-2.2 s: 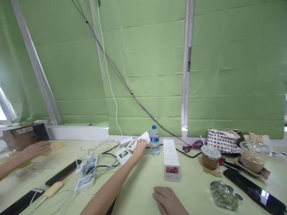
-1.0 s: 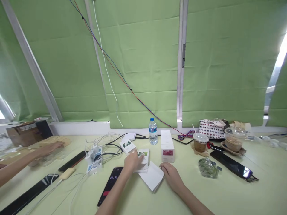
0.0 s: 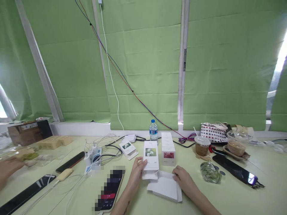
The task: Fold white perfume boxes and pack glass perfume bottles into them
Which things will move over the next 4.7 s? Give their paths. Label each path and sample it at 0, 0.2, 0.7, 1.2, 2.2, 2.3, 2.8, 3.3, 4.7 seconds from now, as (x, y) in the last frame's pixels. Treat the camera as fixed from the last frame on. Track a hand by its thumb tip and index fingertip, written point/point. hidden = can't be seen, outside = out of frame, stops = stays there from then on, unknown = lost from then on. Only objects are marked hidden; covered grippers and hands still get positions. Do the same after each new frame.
white perfume box with green picture: (151, 158) (153, 161) (158, 163) (160, 171) (164, 189) (164, 189) (164, 189) (164, 189) (162, 183)
white cardboard box insert: (165, 187) (181, 179) (186, 175) (189, 175) stops
left hand: (147, 159)/(144, 159) (148, 159)/(146, 157) (156, 166)/(157, 161) unknown
right hand: (178, 176)/(174, 179) (191, 170)/(185, 171) (175, 174)/(171, 176) (175, 169)/(175, 174) (172, 180)/(173, 188) (172, 180)/(173, 188) (172, 183)/(172, 190) (171, 182)/(170, 187) (170, 196)/(161, 180)

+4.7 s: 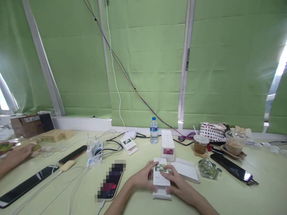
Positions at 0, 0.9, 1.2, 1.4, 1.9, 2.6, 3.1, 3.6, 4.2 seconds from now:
white perfume box with green picture: (161, 176) (156, 158) (158, 157) (158, 157) (160, 159) (161, 160) (161, 159) (162, 159) (163, 161)
left hand: (157, 195)/(160, 162) (153, 172)/(152, 149) (160, 174)/(152, 148) (160, 175)/(153, 149) (161, 179)/(155, 150) (162, 179)/(155, 150) (162, 174)/(154, 150) (164, 179)/(155, 151) (166, 182)/(156, 153)
right hand: (168, 189)/(160, 174) (169, 176)/(170, 174) (173, 170)/(172, 161) (173, 169)/(173, 167) (172, 169)/(167, 159) (171, 168)/(168, 158) (172, 169)/(168, 157) (173, 168)/(169, 159) (175, 168)/(171, 160)

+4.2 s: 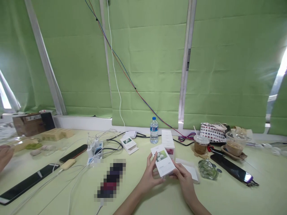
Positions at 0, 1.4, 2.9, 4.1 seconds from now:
white perfume box with green picture: (163, 161) (160, 161) (164, 168) (173, 182)
left hand: (165, 181)/(156, 153) (138, 154)/(137, 148) (162, 184)/(155, 178) (171, 194)/(170, 174)
right hand: (174, 168)/(171, 160) (168, 173)/(165, 161) (176, 166)/(172, 161) (179, 195)/(176, 181)

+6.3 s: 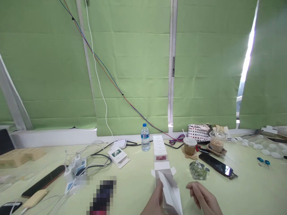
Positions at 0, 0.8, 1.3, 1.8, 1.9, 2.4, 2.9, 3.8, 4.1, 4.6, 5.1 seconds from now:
white perfume box with green picture: (161, 178) (161, 178) (161, 178) (164, 185) (165, 186) (165, 186) (165, 185) (165, 184) (165, 185) (166, 183) (171, 185)
white cardboard box insert: (170, 194) (174, 197) (178, 172) (167, 167) (167, 169) (167, 169) (164, 176) (164, 175) (164, 175) hidden hidden
left hand: outside/(172, 177) (165, 212)/(180, 189) (152, 179)/(150, 174) (159, 189)/(154, 168) (160, 190)/(155, 168) (160, 190)/(159, 177) (159, 189)/(158, 173) (160, 179)/(161, 180) (161, 179)/(162, 179) (161, 179)/(161, 178) (165, 185)/(166, 183)
right hand: (192, 185)/(187, 191) (189, 189)/(186, 185) (198, 167)/(192, 167) (176, 158)/(171, 156) (176, 159)/(171, 159) (175, 158)/(173, 163) (169, 174)/(169, 181) (173, 179)/(169, 176) (173, 181)/(170, 176) (176, 177)/(174, 184) (178, 176)/(175, 170)

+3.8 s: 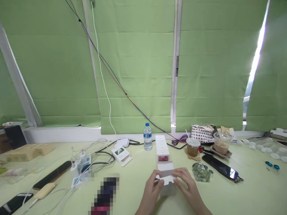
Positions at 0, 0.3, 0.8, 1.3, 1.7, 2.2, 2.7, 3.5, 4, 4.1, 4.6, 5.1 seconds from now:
white perfume box with green picture: (167, 184) (167, 185) (168, 183) (173, 185) (173, 186) (167, 172) (166, 172) (167, 173) (165, 169) (163, 165) (152, 159) (150, 158)
left hand: (162, 178)/(163, 179) (163, 178)/(164, 179) (163, 179)/(163, 178) (167, 185)/(167, 183) (171, 195)/(167, 177) (165, 176)/(156, 161) (156, 181)/(151, 161) (167, 184)/(166, 174) (163, 176)/(163, 168) (162, 173)/(162, 167) (151, 168)/(152, 160) (153, 172)/(154, 159)
right hand: (176, 179)/(171, 176) (175, 181)/(172, 176) (178, 178)/(176, 184) (180, 177)/(177, 171) (180, 173)/(175, 169) (181, 173)/(182, 171) (182, 175)/(183, 173) (181, 179)/(185, 175) (208, 172)/(208, 167) (209, 171)/(207, 167) (205, 172)/(204, 168) (206, 171)/(204, 169)

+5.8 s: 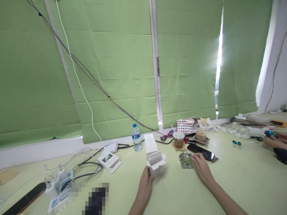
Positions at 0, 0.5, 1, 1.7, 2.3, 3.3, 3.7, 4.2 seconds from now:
round glass perfume bottle: (187, 163) (185, 166) (184, 165) (186, 169) (185, 170) (188, 178) stops
left hand: (153, 174)/(153, 168) (164, 186)/(168, 179) (180, 170)/(178, 158) (180, 173)/(184, 162) (180, 171)/(185, 161) (185, 173)/(190, 167) stops
right hand: (192, 158)/(190, 158) (194, 158)/(191, 158) (193, 159)/(193, 158) (201, 162)/(198, 162) (194, 165)/(194, 166) (192, 162)/(189, 163) stops

